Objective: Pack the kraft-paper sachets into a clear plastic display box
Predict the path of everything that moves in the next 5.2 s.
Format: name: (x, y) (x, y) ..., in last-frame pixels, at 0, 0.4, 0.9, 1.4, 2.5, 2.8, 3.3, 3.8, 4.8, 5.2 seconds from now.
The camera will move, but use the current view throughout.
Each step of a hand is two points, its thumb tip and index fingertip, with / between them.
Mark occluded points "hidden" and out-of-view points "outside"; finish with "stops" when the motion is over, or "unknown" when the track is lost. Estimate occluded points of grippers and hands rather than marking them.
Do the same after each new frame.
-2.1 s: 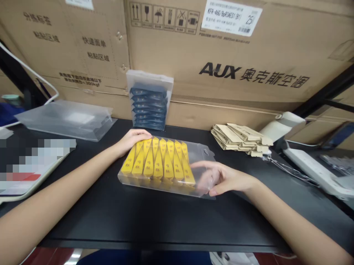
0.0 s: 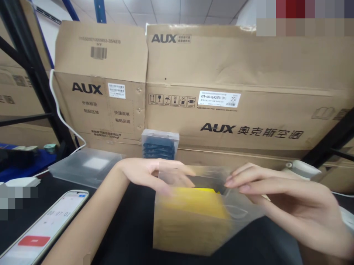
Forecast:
clear plastic box of yellow sachets: (196, 212) (202, 204) (209, 207) (212, 206) (214, 207) (215, 208) (216, 208) (218, 209) (217, 206) (212, 204)
left hand: (174, 198)/(198, 177) (183, 198)/(205, 177) (200, 197)/(213, 177) (207, 193)/(218, 177) (201, 176)/(218, 182) (211, 199)/(221, 185) (211, 205)/(220, 181) (206, 203)/(217, 194) (218, 212)/(217, 189) (216, 206)/(218, 191)
right hand: (249, 196)/(239, 197) (250, 197)/(241, 182) (244, 195)/(238, 177) (252, 177)/(234, 159) (229, 207)/(225, 194) (231, 205)/(223, 192) (234, 207)/(226, 195) (235, 207)/(232, 192) (236, 198)/(231, 197) (239, 206)/(221, 199)

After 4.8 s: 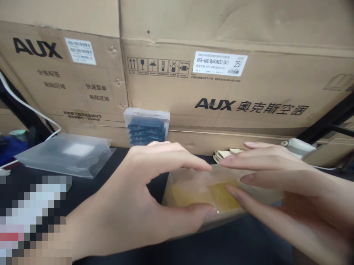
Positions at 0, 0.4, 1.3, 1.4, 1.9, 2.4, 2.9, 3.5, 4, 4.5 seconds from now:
clear plastic box of yellow sachets: (209, 195) (203, 194) (198, 195) (199, 195) (201, 196) (202, 195) (200, 196) (201, 199) (199, 199) (209, 196)
left hand: (211, 205)/(211, 175) (207, 197)/(212, 178) (195, 190)/(206, 152) (196, 190)/(206, 153) (193, 184)/(205, 154) (189, 182)/(201, 160) (190, 180)/(200, 163) (185, 189)/(201, 165) (180, 180)/(198, 164) (179, 175)/(187, 170)
right hand: (234, 184)/(228, 183) (237, 195)/(215, 187) (225, 194)/(205, 188) (224, 196)/(206, 188) (223, 193)/(205, 187) (227, 202)/(208, 194) (226, 204)/(206, 196) (227, 205)/(206, 200) (222, 215)/(208, 209) (248, 163)/(244, 152)

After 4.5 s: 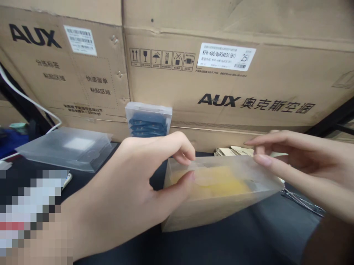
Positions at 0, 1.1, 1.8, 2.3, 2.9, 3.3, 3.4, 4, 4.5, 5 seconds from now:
clear plastic box of yellow sachets: (213, 191) (201, 186) (202, 188) (204, 197) stops
left hand: (184, 170)/(192, 165) (200, 188)/(219, 194) (189, 192)/(228, 184) (185, 194)/(234, 190) (184, 194)/(234, 191) (189, 193)/(236, 192) (188, 192)/(234, 191) (187, 190)/(230, 185) (187, 189)/(230, 184) (188, 190)/(229, 188)
right hand: (254, 159)/(249, 148) (231, 164)/(224, 143) (226, 160)/(227, 141) (231, 166)/(221, 151) (230, 164)/(235, 163) (241, 167)/(245, 174) (240, 169)/(245, 175) (240, 168)/(238, 171) (241, 167)/(242, 170) (243, 166)/(247, 171)

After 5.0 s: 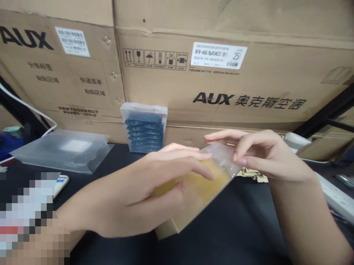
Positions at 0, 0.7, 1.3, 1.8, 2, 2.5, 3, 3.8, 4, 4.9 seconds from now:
clear plastic box of yellow sachets: (197, 190) (196, 190) (196, 188) (202, 187) (202, 184) (201, 179) (203, 144) (193, 139) (191, 138) (186, 136)
left hand: (180, 185)/(219, 182) (180, 186)/(221, 179) (184, 184)/(209, 171) (183, 172)/(184, 155) (180, 165)/(185, 150) (179, 165)/(189, 143) (163, 143)/(169, 124) (139, 125)/(137, 107) (139, 125)/(137, 107) (135, 121)/(119, 95)
right hand: (234, 161)/(238, 166) (234, 163)/(228, 156) (232, 173)/(219, 156) (238, 180)/(229, 158) (244, 200)/(222, 153) (231, 181)/(217, 146) (218, 138)/(220, 123) (205, 138)/(214, 119) (203, 139)/(213, 116) (202, 140)/(211, 115)

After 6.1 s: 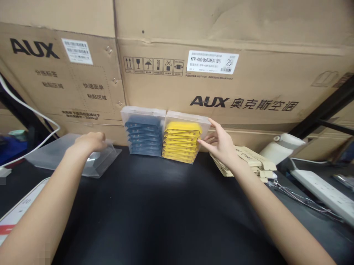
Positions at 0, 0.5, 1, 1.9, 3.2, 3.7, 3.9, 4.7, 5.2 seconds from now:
empty clear plastic box: (75, 155) (87, 160) hidden (160, 215) (151, 188) (152, 186) (152, 187) (153, 181) (152, 191)
left hand: (110, 145)/(104, 141) (104, 140)/(99, 140) (125, 155)/(127, 150) (179, 183)/(190, 174) (175, 161)/(181, 154) (175, 160)/(180, 157) (175, 161)/(180, 157) (176, 160)/(182, 161) (176, 164)/(183, 165)
right hand: (200, 141)/(207, 118) (199, 141)/(207, 118) (202, 138)/(214, 113) (182, 201)/(173, 171) (179, 212)/(178, 202) (168, 224)/(160, 225) (173, 232)/(152, 237) (173, 219)/(153, 221) (177, 237)/(154, 228)

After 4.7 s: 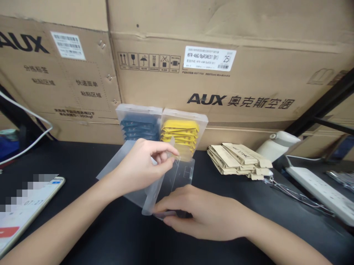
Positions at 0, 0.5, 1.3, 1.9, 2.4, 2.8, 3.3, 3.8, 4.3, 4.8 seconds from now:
empty clear plastic box: (147, 180) (145, 191) (143, 189) (142, 175) (140, 179) (140, 178) (144, 167) (142, 169) stops
left hand: (172, 158)/(178, 160) (173, 163)/(180, 164) (173, 167)/(183, 168) (170, 159)/(178, 160) (170, 157)/(176, 159) (171, 155)/(177, 157) (167, 144)/(169, 145) (165, 144)/(168, 145) (164, 144)/(167, 144) (164, 140)/(166, 141)
right hand: (169, 218)/(149, 221) (172, 237)/(149, 228) (178, 257)/(155, 228) (170, 212)/(161, 216) (170, 218)/(175, 221) (171, 216)/(174, 221) (171, 204)/(173, 212) (171, 199)/(173, 209) (172, 200)/(178, 211) (163, 211)/(172, 212)

